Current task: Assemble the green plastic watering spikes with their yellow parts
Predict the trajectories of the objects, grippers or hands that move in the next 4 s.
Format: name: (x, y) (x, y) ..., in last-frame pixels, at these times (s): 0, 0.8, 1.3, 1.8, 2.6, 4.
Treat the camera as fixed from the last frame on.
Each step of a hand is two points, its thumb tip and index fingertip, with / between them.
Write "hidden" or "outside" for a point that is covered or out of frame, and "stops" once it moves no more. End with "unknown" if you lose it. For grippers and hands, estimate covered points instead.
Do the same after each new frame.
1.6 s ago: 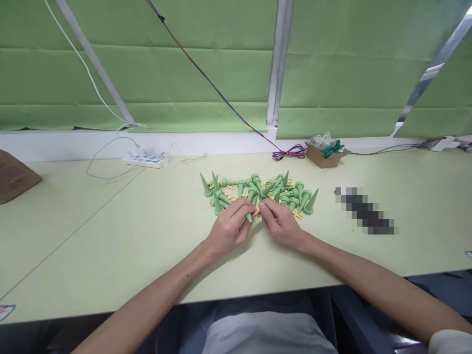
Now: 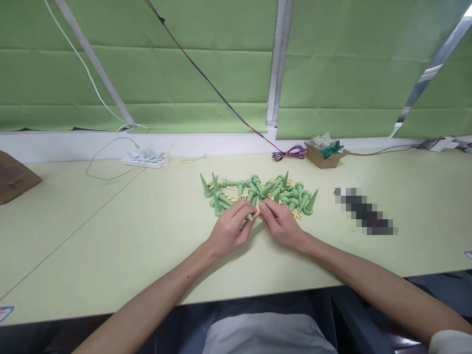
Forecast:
left hand: (253, 217)/(259, 217) (253, 214)/(259, 212) (251, 217)/(261, 216) (252, 215)/(260, 212) (252, 218)/(262, 216) (263, 214)/(257, 214)
right hand: (261, 206)/(269, 219) (261, 207)/(262, 215) (261, 206)/(269, 220) (261, 206)/(260, 214) (262, 203)/(269, 218) (261, 204)/(270, 218)

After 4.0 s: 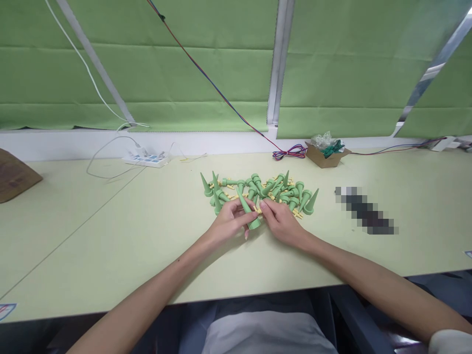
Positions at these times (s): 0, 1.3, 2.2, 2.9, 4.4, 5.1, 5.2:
green plastic watering spike: (248, 209) (247, 209) (251, 216) (255, 220) (246, 206) (246, 210) (245, 210)
left hand: (263, 213)/(257, 213) (261, 214)/(258, 212) (256, 219)/(262, 215) (251, 221)/(263, 216) (254, 203)/(252, 200) (247, 203)/(250, 205) (247, 204)/(250, 204)
right hand: (261, 203)/(270, 217) (260, 205)/(269, 219) (260, 205)/(269, 219) (259, 203)/(269, 220) (265, 203)/(266, 217) (258, 214)/(263, 226) (258, 214)/(263, 227)

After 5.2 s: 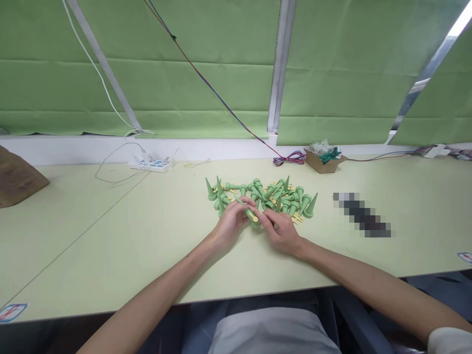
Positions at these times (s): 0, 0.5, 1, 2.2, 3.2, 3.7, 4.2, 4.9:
green plastic watering spike: (249, 212) (245, 209) (244, 207) (292, 175) hidden hidden hidden hidden
left hand: (251, 206)/(253, 207) (251, 211)/(252, 211) (251, 204)/(246, 215) (253, 206)/(258, 212) (256, 214)/(256, 212) (255, 212)/(254, 205) (258, 215)/(255, 203) (239, 203)/(243, 199)
right hand: (261, 216)/(266, 229) (262, 215)/(263, 221) (256, 202)/(254, 206) (295, 176)/(296, 175) (283, 186)/(282, 191) (286, 183)/(285, 188) (291, 184)/(286, 191) (242, 232)/(242, 236)

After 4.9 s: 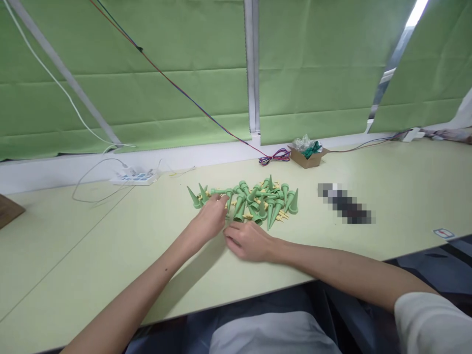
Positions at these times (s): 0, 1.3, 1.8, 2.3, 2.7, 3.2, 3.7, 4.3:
green plastic watering spike: (229, 200) (232, 196) (228, 190) (226, 216) (231, 220) (231, 217) (228, 223) (227, 228)
left hand: (223, 209)/(228, 204) (229, 204)/(232, 197) (227, 202)/(229, 196) (233, 222)/(233, 214) (237, 229)/(238, 218) (233, 214)/(233, 209) (233, 214)/(232, 208) (233, 216)/(231, 213)
right hand: (229, 239)/(230, 242) (229, 241)/(230, 246) (231, 240)/(233, 246) (236, 216)/(231, 203) (236, 217)/(231, 206) (237, 213)/(236, 203) (233, 229)/(231, 219) (245, 239)/(242, 238)

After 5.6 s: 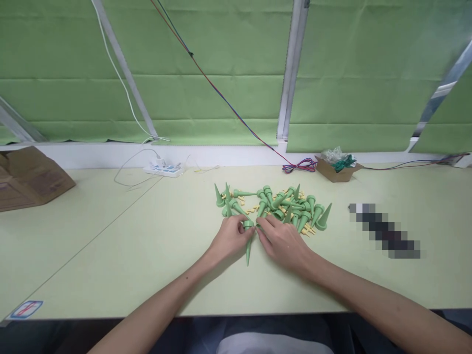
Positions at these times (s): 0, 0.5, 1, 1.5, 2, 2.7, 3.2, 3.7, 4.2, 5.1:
green plastic watering spike: (249, 239) (246, 241) (246, 241) (246, 242) (251, 246) (250, 241) (250, 237) (254, 235) (252, 230) (252, 230)
left hand: (254, 228)/(247, 234) (247, 230)/(244, 234) (251, 229)/(247, 233) (249, 230)/(245, 234) (250, 232)/(243, 236) (251, 227)/(251, 228) (256, 221)/(251, 225) (256, 213)/(251, 227) (253, 208)/(246, 225) (254, 210)/(246, 227)
right hand: (260, 229)/(258, 227) (250, 214)/(243, 212) (244, 213)/(241, 211) (248, 211)/(238, 203) (262, 223)/(250, 224) (258, 226)/(251, 223) (258, 223)/(253, 225) (258, 222)/(253, 226) (262, 220)/(256, 220) (261, 221)/(256, 224)

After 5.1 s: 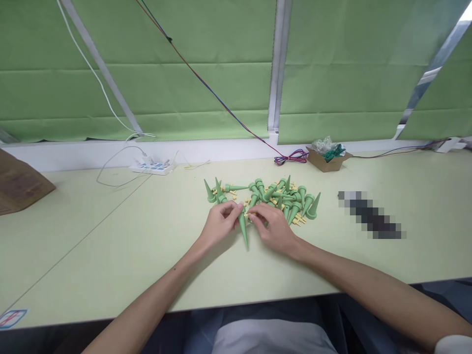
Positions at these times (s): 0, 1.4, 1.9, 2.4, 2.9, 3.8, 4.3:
green plastic watering spike: (243, 224) (243, 210) (243, 206) (244, 213) (248, 210) (251, 207) (248, 210)
small yellow plastic valve: (248, 215) (254, 216) (254, 212) (255, 211) (256, 210) (260, 203) (256, 209)
left hand: (245, 205)/(237, 222) (246, 215)/(246, 208) (234, 197)/(237, 218) (243, 203)/(246, 224) (249, 214)/(244, 224) (246, 209)/(242, 211) (247, 205)/(248, 231)
right hand: (252, 215)/(247, 218) (250, 211)/(252, 216) (254, 209)/(252, 211) (253, 211)/(251, 213) (256, 208)/(255, 213) (259, 204)/(259, 206) (256, 208)/(254, 210)

